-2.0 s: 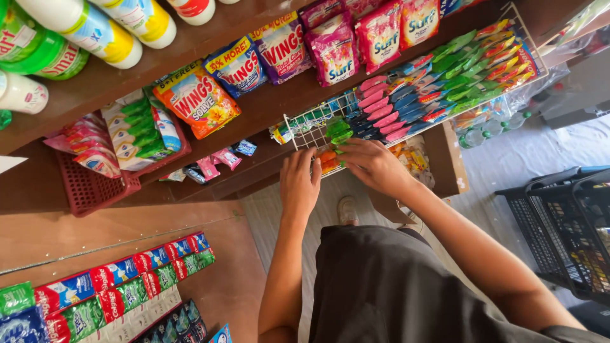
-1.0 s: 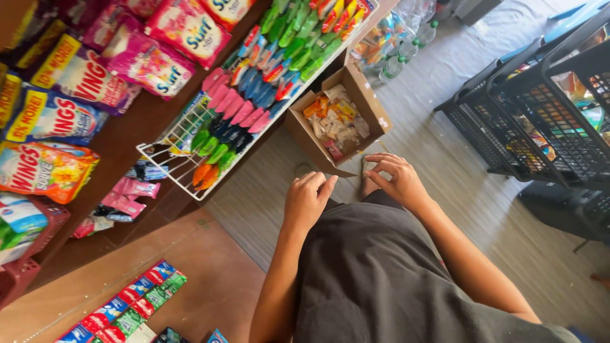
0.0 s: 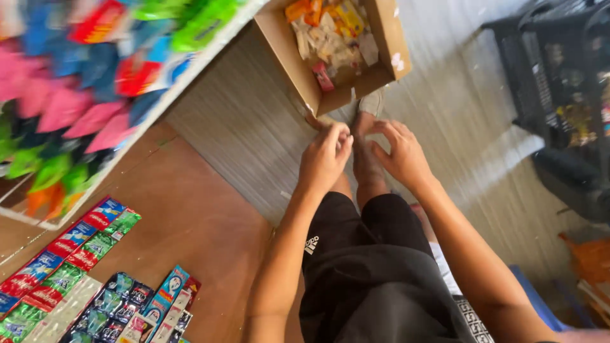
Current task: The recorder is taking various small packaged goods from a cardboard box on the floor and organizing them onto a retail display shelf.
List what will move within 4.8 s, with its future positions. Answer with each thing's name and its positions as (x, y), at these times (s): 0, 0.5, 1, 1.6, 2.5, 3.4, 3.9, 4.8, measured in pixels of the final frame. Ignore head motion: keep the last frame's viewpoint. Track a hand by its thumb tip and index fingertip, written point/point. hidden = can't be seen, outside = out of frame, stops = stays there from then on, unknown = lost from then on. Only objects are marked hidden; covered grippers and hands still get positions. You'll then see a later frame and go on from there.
orange snack packet: (349, 18) hidden hidden (361, 89) (249, 315) outside (59, 235) (108, 204)
left hand: (350, 138)/(344, 132) (325, 69)/(320, 66) (298, 49)/(294, 49) (358, 108)/(353, 101) (248, 339)/(244, 318) (64, 301)/(26, 271) (87, 287)/(56, 238) (62, 286)/(54, 227)
right hand: (370, 145)/(374, 133) (348, 115)/(349, 103) (350, 117)/(350, 104) (376, 112)/(377, 99) (270, 288)/(251, 282) outside (67, 242)/(49, 220) (72, 203)/(103, 185)

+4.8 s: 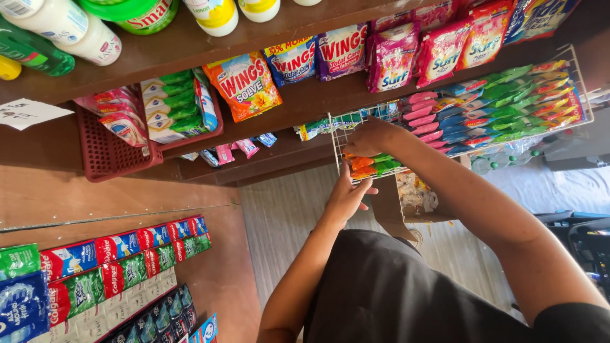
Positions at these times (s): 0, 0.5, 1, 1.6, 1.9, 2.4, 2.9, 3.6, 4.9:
orange snack packet: (359, 161) (362, 162) (361, 163) (363, 164) (362, 161) (359, 144) (354, 140) stops
left hand: (370, 178)/(352, 155) (377, 180)/(350, 152) (378, 177)/(362, 154) (378, 176)/(361, 152) (364, 172)/(351, 150) (344, 134)/(359, 134) (341, 122)/(365, 131) (376, 101)/(363, 120) (452, 173)/(444, 146)
right hand: (350, 151)/(358, 151) (349, 153)/(347, 152) (351, 153)/(351, 150) (356, 157)/(359, 155) (351, 152)/(358, 150) (359, 138)/(356, 130) (397, 142)/(388, 133) (408, 155)/(397, 146) (485, 210)/(481, 195)

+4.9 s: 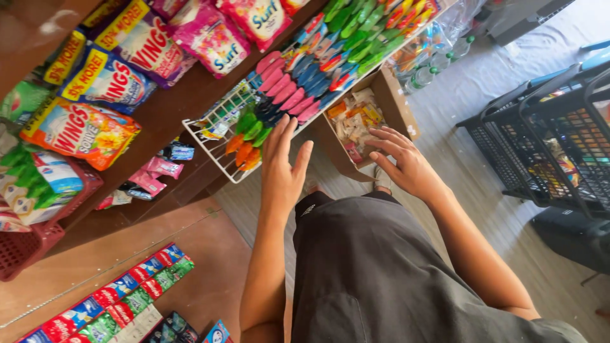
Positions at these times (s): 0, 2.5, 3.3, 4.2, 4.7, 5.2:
orange snack packet: hidden (348, 112) (384, 114) (413, 162) (275, 156) (245, 116)
orange snack packet: hidden hidden (378, 118) (375, 180) (255, 178) (203, 131)
left hand: (310, 143)/(293, 118) (350, 115)/(346, 108) (375, 122)/(378, 110) (396, 167)/(392, 164) (273, 168)/(261, 164) (219, 125)/(203, 116)
right hand: (372, 157)/(367, 142) (375, 146)/(379, 129) (398, 133)/(402, 123) (440, 141)/(415, 133) (307, 147)/(291, 119) (241, 130)/(235, 113)

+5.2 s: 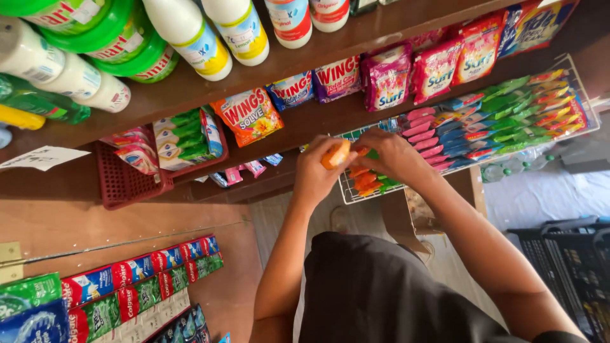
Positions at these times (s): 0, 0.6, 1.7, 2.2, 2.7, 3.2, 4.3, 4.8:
orange snack packet: (335, 154) (321, 146) (366, 170) (368, 118) (350, 137) (354, 137) (348, 138) (347, 134)
left hand: (352, 154)/(342, 142) (326, 145)/(324, 133) (363, 195)/(367, 195) (333, 160)/(330, 147) (349, 151)/(346, 151) (347, 157)/(343, 143) (343, 151)/(339, 141) (338, 155)/(333, 128)
right hand: (355, 163)/(355, 147) (364, 164)/(351, 143) (376, 142)/(364, 138) (376, 113)/(372, 100) (355, 141)/(345, 129) (360, 146)/(345, 133) (358, 142)/(338, 131) (362, 142)/(347, 125)

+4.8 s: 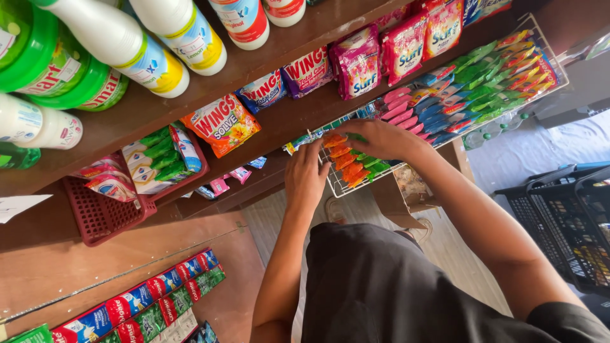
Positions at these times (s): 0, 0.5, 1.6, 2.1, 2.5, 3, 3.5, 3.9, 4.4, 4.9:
orange snack packet: hidden hidden (389, 147) (389, 147) (389, 147) (389, 147) (393, 149) (483, 157) (533, 207) (473, 220)
left hand: (329, 165)/(320, 140) (352, 185)/(345, 165) (553, 251)/(530, 258) (494, 210)/(488, 203) (440, 181)/(438, 172) (391, 167)/(391, 157) (390, 163)/(387, 152) (458, 169)/(455, 165) (491, 212)/(487, 210) (454, 228)/(436, 214)
right hand: (351, 149)/(333, 134) (411, 184)/(407, 166) (564, 240)/(566, 240) (504, 213)/(511, 214) (447, 199)/(448, 188) (428, 200)/(427, 187) (428, 200)/(429, 188) (472, 190)/(468, 185) (520, 215)/(505, 206) (471, 202)/(450, 197)

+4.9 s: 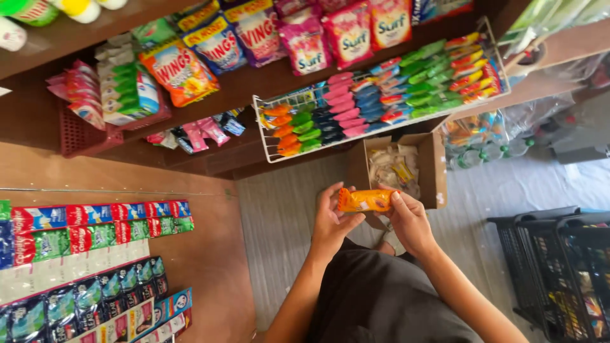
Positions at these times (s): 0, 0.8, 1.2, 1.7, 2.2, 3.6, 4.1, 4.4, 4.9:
orange snack packet: (365, 200) (280, 89) (283, 91) (283, 92) (279, 97) hidden hidden (285, 123) (285, 123)
left hand: (358, 211)/(346, 193) (281, 99)/(280, 87) (285, 95)/(284, 90) (276, 93)/(279, 96) (271, 115)/(289, 84) (280, 117)/(298, 105) (307, 120)/(318, 97) (312, 124)/(310, 111) (314, 124)/(316, 109)
right hand: (397, 194)/(380, 185) (333, 148)/(326, 140) (322, 146)/(314, 140) (323, 147)/(316, 141) (319, 147)/(313, 143) (295, 157)/(314, 136) (301, 160)/(308, 142) (305, 162)/(311, 146) (312, 164)/(317, 150)

